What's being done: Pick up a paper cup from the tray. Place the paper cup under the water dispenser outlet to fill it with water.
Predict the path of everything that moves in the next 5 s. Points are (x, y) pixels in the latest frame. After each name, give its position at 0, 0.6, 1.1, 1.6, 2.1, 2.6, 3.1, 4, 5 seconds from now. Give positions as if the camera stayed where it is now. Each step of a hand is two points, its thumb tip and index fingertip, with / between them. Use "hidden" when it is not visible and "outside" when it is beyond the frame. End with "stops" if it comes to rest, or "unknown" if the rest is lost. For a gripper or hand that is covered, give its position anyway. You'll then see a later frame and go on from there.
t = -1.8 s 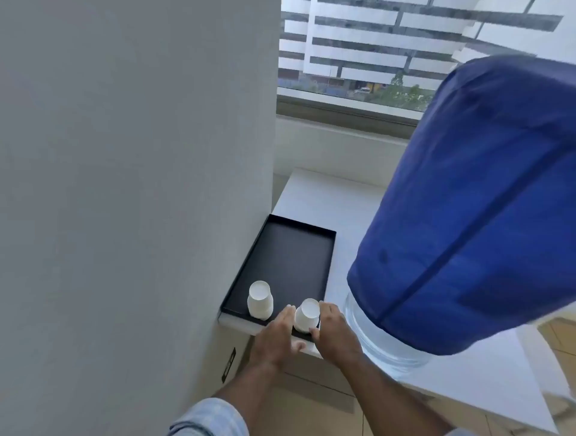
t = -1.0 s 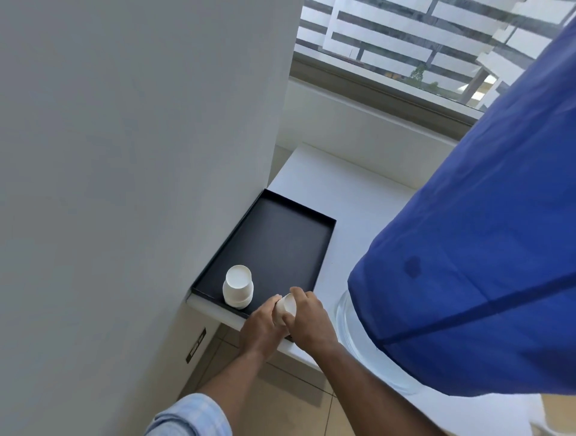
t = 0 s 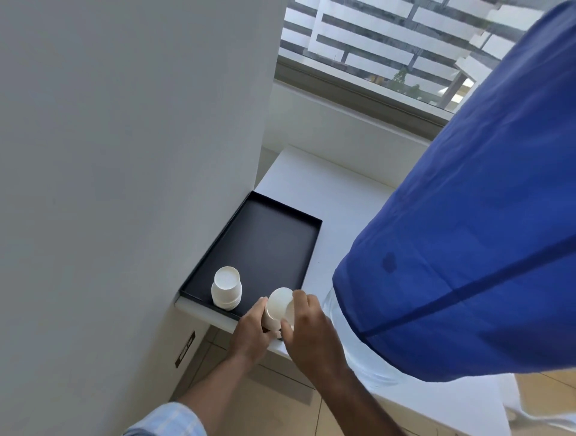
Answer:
white paper cup: (282, 304) (303, 344) (316, 409) (350, 433) (356, 417) (349, 417) stops
left hand: (279, 333)/(275, 311) (290, 335)/(290, 330) (316, 434)/(312, 399) outside/(366, 409) (363, 419)/(359, 417) (363, 403)/(360, 411) (366, 407)/(361, 407) (365, 407)/(363, 408) (356, 407)/(361, 402)
right hand: (283, 319)/(291, 299) (285, 378)/(313, 348) (301, 431)/(323, 391) outside/(352, 427) (346, 424)/(359, 411) (339, 427)/(353, 411) (338, 428)/(354, 414) (335, 426)/(354, 414) (339, 431)/(354, 412)

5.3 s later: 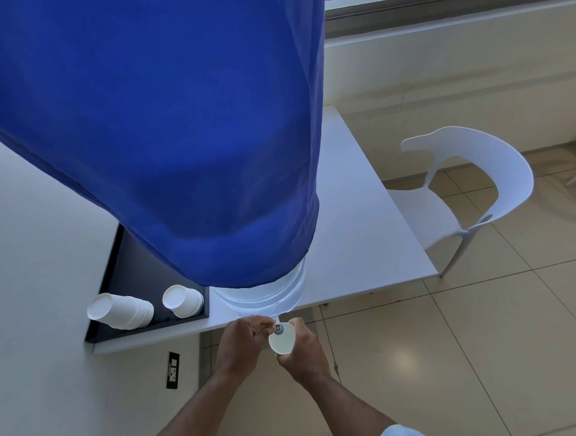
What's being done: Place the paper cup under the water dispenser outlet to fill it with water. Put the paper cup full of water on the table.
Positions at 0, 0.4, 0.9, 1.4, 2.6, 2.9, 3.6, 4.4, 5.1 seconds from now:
white paper cup: (282, 340) (282, 340) (282, 339) (286, 338) (362, 286) (352, 263) (345, 271) (345, 274) (341, 300)
left hand: (273, 328)/(276, 322) (274, 328)/(276, 324) (276, 326)/(275, 325) (275, 357)/(278, 345) (280, 345)/(283, 326) (285, 353)/(287, 335) (282, 339)/(286, 326) (281, 334)/(283, 323) (266, 364)/(250, 318)
right hand: (278, 353)/(285, 330) (277, 354)/(285, 331) (278, 354)/(285, 331) (274, 352)/(286, 328) (347, 299)/(367, 279) (339, 274)/(359, 255) (333, 283)/(350, 263) (333, 295)/(360, 267) (326, 331)/(366, 320)

